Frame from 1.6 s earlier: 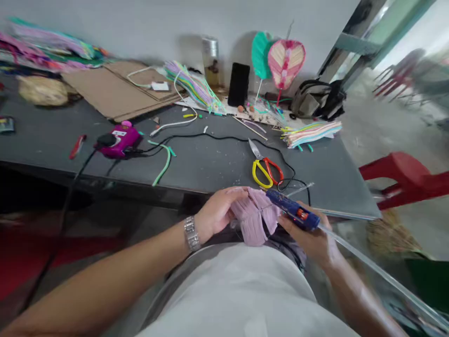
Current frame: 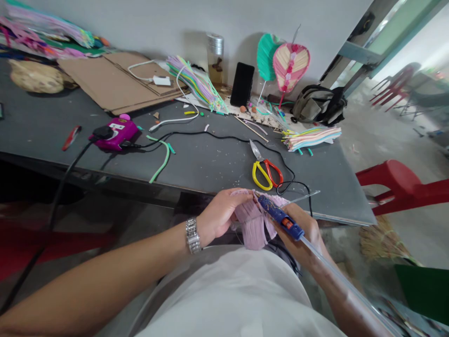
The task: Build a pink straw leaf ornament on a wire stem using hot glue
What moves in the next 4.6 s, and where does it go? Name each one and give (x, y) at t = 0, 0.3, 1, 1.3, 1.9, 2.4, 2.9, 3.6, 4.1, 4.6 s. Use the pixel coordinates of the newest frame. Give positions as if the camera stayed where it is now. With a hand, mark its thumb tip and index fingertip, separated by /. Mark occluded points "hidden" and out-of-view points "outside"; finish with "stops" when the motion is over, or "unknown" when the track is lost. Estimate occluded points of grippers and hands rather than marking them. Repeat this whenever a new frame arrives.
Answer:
pink straw leaf on wire stem: (254, 220) (254, 220) (254, 219) (256, 213) (258, 215) (264, 219) (268, 222) (271, 220) stops
blue hot glue gun: (282, 219) (282, 218) (283, 219) (349, 190) (336, 192) stops
left hand: (260, 197)/(258, 196) (261, 197)/(258, 195) (261, 196)/(257, 196) (253, 192)/(251, 192) (258, 193)/(255, 193) (270, 201)/(267, 199) (276, 202)/(271, 201) (281, 203)/(275, 203) (279, 203)/(273, 199) (284, 201)/(275, 200)
right hand: (275, 222)/(280, 225) (275, 222)/(281, 225) (274, 222)/(279, 224) (334, 190)/(334, 195) (347, 190)/(348, 187) (269, 202)/(267, 196) (271, 205)/(269, 197) (273, 202)/(273, 197) stops

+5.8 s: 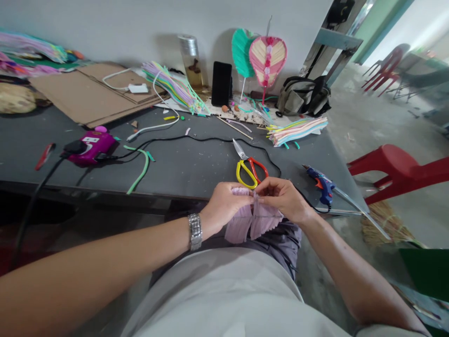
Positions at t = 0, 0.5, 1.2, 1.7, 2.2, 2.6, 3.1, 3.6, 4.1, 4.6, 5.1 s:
pink straw leaf on wire stem: (251, 218) (254, 218) (257, 218) (253, 222) (253, 224) (254, 224) (252, 225) (254, 224) (256, 225) (259, 223) (262, 221)
right hand: (254, 201)/(257, 195) (258, 203)/(259, 194) (260, 200)/(262, 195) (257, 205)/(258, 196) (258, 204)/(261, 200) (263, 204)/(260, 201) (268, 203)/(261, 210) (266, 202)/(264, 201) (266, 203)/(267, 203) (270, 202)/(270, 201) (272, 201)/(269, 196)

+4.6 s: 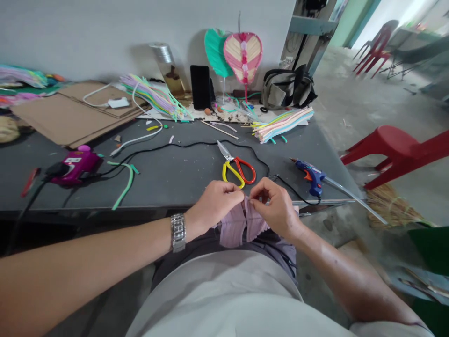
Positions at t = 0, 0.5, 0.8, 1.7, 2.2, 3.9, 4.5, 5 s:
pink straw leaf on wire stem: (243, 224) (245, 221) (248, 225) (256, 229) (257, 231) (246, 209) (237, 231) (237, 236)
left hand: (242, 196)/(242, 206) (240, 198)/(237, 204) (238, 203)/(238, 208) (245, 210)/(243, 215) (244, 208)/(238, 211) (222, 204)/(221, 205) (216, 215)/(212, 218) (219, 215)/(215, 218)
right hand: (254, 201)/(253, 200) (255, 200)/(250, 195) (254, 201)/(247, 195) (251, 200)/(242, 195) (249, 201)/(240, 195) unknown

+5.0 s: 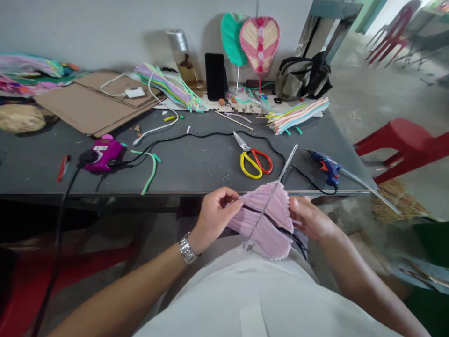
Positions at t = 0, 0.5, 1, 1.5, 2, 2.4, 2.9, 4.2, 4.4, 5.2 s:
pink straw leaf on wire stem: (263, 219) (263, 215) (270, 212) (272, 208) (267, 208) (271, 205) (269, 198) (259, 181) (260, 191) (264, 171)
left hand: (244, 201)/(239, 203) (220, 185)/(230, 189) (222, 183)/(212, 205) (237, 183)/(238, 185) (254, 180)/(252, 174) (265, 183)/(256, 190) (269, 198)/(268, 193) (259, 181)/(257, 174) (251, 187)/(254, 183) (257, 174)/(258, 177)
right hand: (286, 202)/(270, 213) (273, 214)/(270, 212) (280, 214)/(288, 214) (284, 207)/(280, 207) (276, 207)/(274, 207) (280, 205)/(279, 206) (295, 184)/(284, 193) (282, 189)/(277, 186) unknown

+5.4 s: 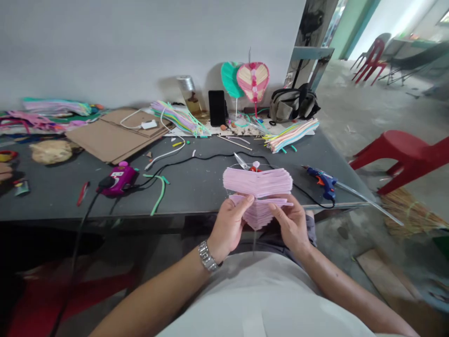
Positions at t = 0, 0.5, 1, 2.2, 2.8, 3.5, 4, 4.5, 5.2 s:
pink straw leaf on wire stem: (257, 193) (253, 194) (249, 193) (244, 194) stops
left hand: (260, 194)/(260, 193) (257, 200)/(258, 200) (260, 199)/(256, 210) (247, 200)/(249, 204) (252, 201)/(253, 207) (253, 205)/(253, 204) (255, 205)/(254, 208) (255, 205)/(253, 207) (252, 203)/(252, 203)
right hand: (272, 202)/(273, 199) (263, 205)/(260, 210) (266, 201)/(259, 209) (262, 200)/(258, 211) (260, 199)/(258, 207) (260, 203)/(256, 213) (261, 202)/(256, 211) (260, 199)/(255, 208) (276, 191)/(274, 196)

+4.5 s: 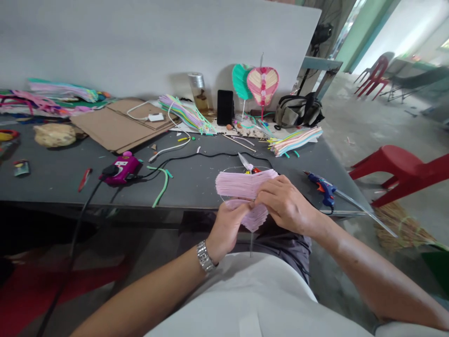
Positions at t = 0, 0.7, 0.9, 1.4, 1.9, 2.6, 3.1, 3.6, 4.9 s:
pink straw leaf on wire stem: (247, 194) (249, 195) (247, 193) (248, 194) (251, 193) (250, 191) (250, 190) (249, 190) (262, 179)
left hand: (259, 204)/(257, 206) (256, 202)/(255, 202) (254, 201)/(254, 198) (254, 201)/(255, 201) (240, 197)/(240, 207) (244, 207)/(242, 208) (238, 197)/(238, 203) (231, 192)/(233, 198) (234, 195)/(234, 194)
right hand: (264, 199)/(259, 208) (279, 193)/(277, 197) (275, 196)/(279, 191) (260, 197)/(258, 193) (262, 196)/(260, 194) (260, 194)/(258, 192) (260, 192)/(258, 191) (258, 193)/(255, 191) (270, 184)/(267, 183)

